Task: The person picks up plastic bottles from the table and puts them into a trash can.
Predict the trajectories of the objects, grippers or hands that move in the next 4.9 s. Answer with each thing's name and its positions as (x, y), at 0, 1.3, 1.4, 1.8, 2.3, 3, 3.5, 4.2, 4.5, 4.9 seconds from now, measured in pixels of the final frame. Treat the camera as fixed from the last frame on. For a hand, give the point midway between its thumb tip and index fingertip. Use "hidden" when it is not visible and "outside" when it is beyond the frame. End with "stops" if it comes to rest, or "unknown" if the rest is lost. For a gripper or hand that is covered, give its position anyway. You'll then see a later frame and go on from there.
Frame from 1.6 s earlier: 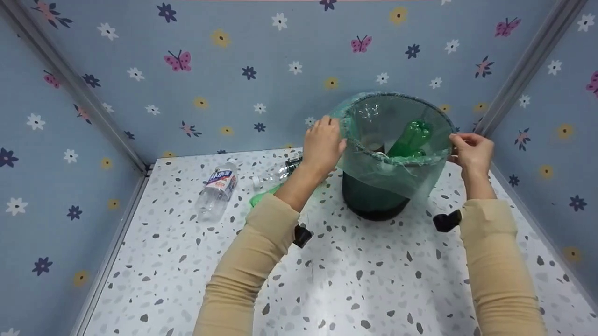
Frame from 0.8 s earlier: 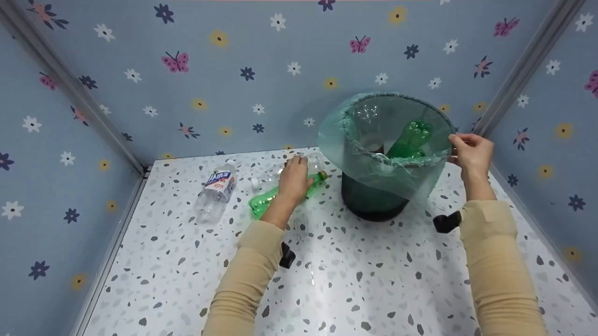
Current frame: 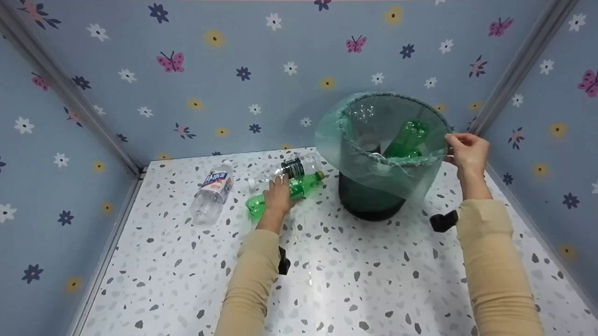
green soda bottle with yellow cap: (285, 193) (283, 197) (283, 197) (279, 197) (278, 188) (279, 165) (292, 147) (335, 128) (353, 128) (366, 129)
left hand: (285, 182) (273, 187) (272, 188) (267, 191) (269, 189) (268, 168) (279, 152) (319, 129) (337, 123) (356, 120)

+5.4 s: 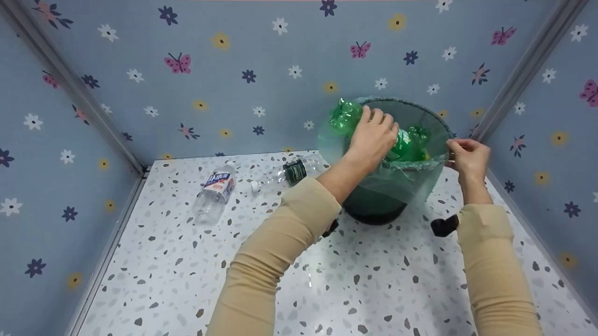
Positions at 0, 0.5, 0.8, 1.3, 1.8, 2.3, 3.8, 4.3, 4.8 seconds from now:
green soda bottle with yellow cap: (381, 133) (381, 132) (396, 135) stops
left hand: (380, 130) (396, 125) (385, 126) (339, 128) (284, 146) (237, 163) (207, 191) (208, 190) (205, 197)

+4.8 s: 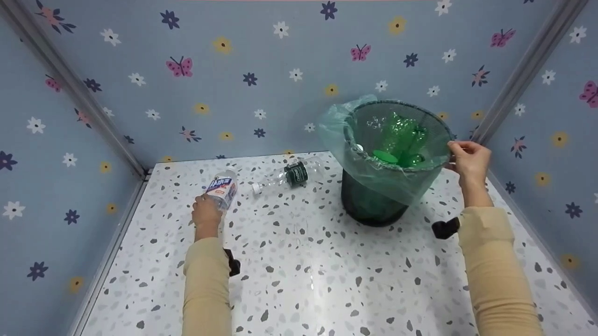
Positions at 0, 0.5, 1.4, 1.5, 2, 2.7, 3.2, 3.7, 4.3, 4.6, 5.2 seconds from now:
clear bottle with blue, white and orange label: (218, 195) (222, 201) (243, 181) (247, 176) (264, 158) (307, 127) (346, 113) (369, 105) (377, 104) (377, 107) (391, 134)
left hand: (207, 200) (209, 211) (225, 194) (227, 189) (241, 171) (282, 136) (321, 125) (349, 119) (367, 113) (371, 116) (359, 121)

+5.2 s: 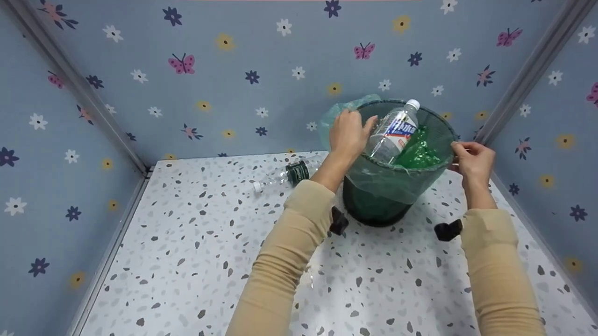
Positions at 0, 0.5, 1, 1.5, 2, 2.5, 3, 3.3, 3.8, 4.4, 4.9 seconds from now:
clear bottle with dark green label: (291, 175) (291, 175) (291, 175) (291, 175) (291, 175) (291, 168) (291, 169) (288, 176) (284, 188) (284, 187) (280, 184)
left hand: (362, 121) (319, 129) (290, 154) (268, 177) (262, 185) (261, 188) (260, 191) (255, 201) (245, 211) (265, 195) (264, 194)

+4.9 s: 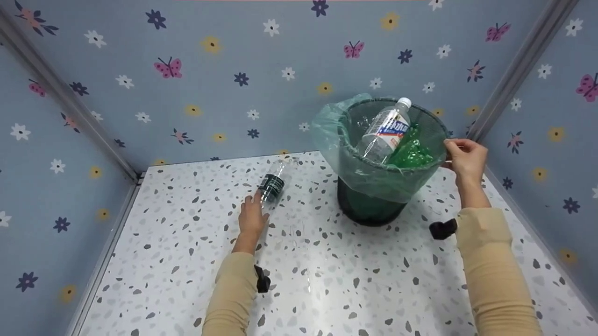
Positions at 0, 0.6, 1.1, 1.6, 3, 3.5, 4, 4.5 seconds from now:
clear bottle with dark green label: (269, 191) (268, 192) (268, 180) (284, 161) (392, 125) (395, 125) (402, 123) (402, 126)
left hand: (258, 198) (256, 201) (255, 192) (267, 175) (372, 122) (383, 124) (390, 125) (385, 130)

